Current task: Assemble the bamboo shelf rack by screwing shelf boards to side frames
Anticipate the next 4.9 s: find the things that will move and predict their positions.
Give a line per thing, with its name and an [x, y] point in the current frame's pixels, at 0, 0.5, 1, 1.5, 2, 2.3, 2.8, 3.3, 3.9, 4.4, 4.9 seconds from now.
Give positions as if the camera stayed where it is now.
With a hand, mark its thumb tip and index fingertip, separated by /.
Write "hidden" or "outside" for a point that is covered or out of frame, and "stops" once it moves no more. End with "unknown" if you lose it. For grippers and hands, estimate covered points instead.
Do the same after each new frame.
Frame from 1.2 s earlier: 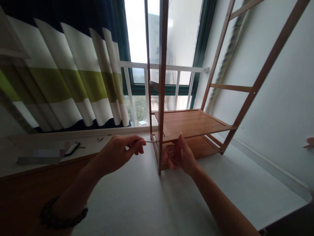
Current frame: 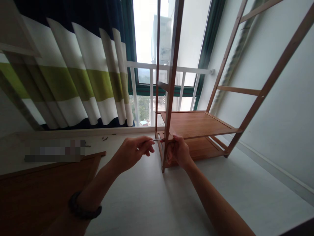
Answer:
left hand: [154, 143]/[153, 147] [154, 144]/[155, 141] [153, 138]/[155, 138] [152, 145]/[154, 140] [151, 141]/[157, 140] [150, 143]/[156, 148] [150, 145]/[155, 138] [151, 143]/[156, 144] [153, 141]/[154, 134] [151, 147]/[151, 145] [151, 144]/[152, 138]
right hand: [174, 135]/[159, 143] [175, 137]/[159, 143] [176, 136]/[160, 143] [175, 136]/[160, 143] [176, 136]/[160, 144] [176, 136]/[160, 143] [176, 136]/[160, 144] [180, 135]/[162, 148] [180, 135]/[174, 158] stops

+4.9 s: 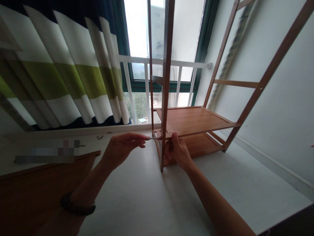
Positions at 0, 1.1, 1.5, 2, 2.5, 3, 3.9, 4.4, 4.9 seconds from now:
left hand: [145, 142]/[146, 136] [145, 137]/[141, 131] [146, 139]/[143, 131] [143, 146]/[144, 142] [146, 149]/[148, 142] [145, 143]/[146, 136] [143, 138]/[145, 135] [143, 145]/[147, 143] [145, 143]/[148, 139]
right hand: [175, 132]/[170, 157] [175, 132]/[170, 156] [175, 133]/[170, 157] [174, 132]/[165, 154] [175, 132]/[160, 150] [174, 132]/[166, 154] [174, 132]/[167, 154] [175, 132]/[162, 151] [175, 132]/[158, 147]

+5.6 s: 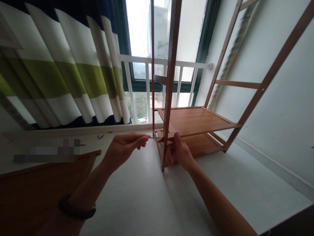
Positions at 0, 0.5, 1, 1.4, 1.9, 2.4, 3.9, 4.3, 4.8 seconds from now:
left hand: [146, 139]/[149, 138] [148, 143]/[146, 137] [150, 150]/[152, 142] [150, 143]/[153, 136] [152, 143]/[158, 139] [150, 139]/[152, 139] [152, 146]/[155, 152] [155, 144]/[153, 154] [155, 144]/[156, 156]

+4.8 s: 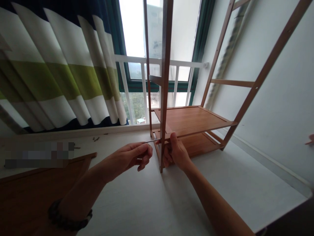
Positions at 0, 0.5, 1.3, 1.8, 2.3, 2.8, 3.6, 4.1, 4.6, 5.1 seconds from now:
metal hex key: [151, 141] [152, 141] [150, 141] [151, 141] [144, 138] [143, 147] [144, 143] [149, 143] [148, 139] [148, 138]
left hand: [149, 146]/[151, 157] [150, 147]/[146, 157] [147, 147]/[147, 153] [148, 147]/[144, 155] [141, 141]/[134, 154] [140, 137]/[134, 151] [137, 138]/[137, 150] [141, 139]/[142, 148] [143, 137]/[145, 145] [142, 135]/[144, 144]
right hand: [174, 132]/[154, 143] [173, 133]/[154, 144] [173, 133]/[153, 143] [173, 133]/[153, 143] [166, 138]/[158, 155] [173, 132]/[160, 147] [174, 137]/[171, 151] [171, 134]/[164, 159] [171, 135]/[159, 153] [171, 135]/[154, 149]

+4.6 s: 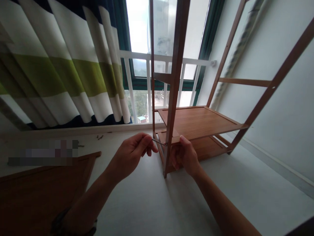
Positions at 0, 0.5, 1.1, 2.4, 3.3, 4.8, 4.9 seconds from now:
metal hex key: [158, 142] [157, 140] [157, 141] [147, 133] [148, 137] [148, 140] [148, 140]
left hand: [152, 138]/[154, 148] [151, 137]/[153, 147] [152, 138]/[154, 148] [139, 132]/[142, 140] [141, 136]/[143, 143] [143, 142]/[147, 147] [143, 143]/[146, 146]
right hand: [181, 137]/[169, 156] [180, 138]/[163, 151] [180, 137]/[174, 163] [171, 134]/[156, 142] [171, 134]/[158, 144] [171, 134]/[156, 142] [171, 134]/[156, 142]

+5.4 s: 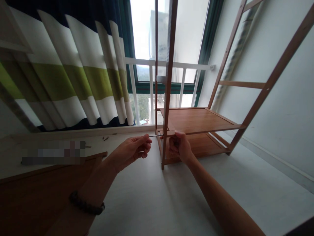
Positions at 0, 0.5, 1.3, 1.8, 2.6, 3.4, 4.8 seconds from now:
metal hex key: [154, 136] [156, 137] [155, 136] [155, 135] [155, 135] [156, 136] [129, 130]
left hand: [149, 136]/[151, 144] [153, 139]/[146, 146] [152, 134]/[144, 145] [151, 134]/[143, 144] [152, 135]/[145, 146] [153, 133]/[148, 144] [127, 133]/[124, 141]
right hand: [176, 132]/[160, 139] [176, 132]/[161, 140] [176, 132]/[173, 147] [176, 132]/[160, 137] [176, 131]/[160, 139] [176, 131]/[161, 140] [157, 154]/[158, 157]

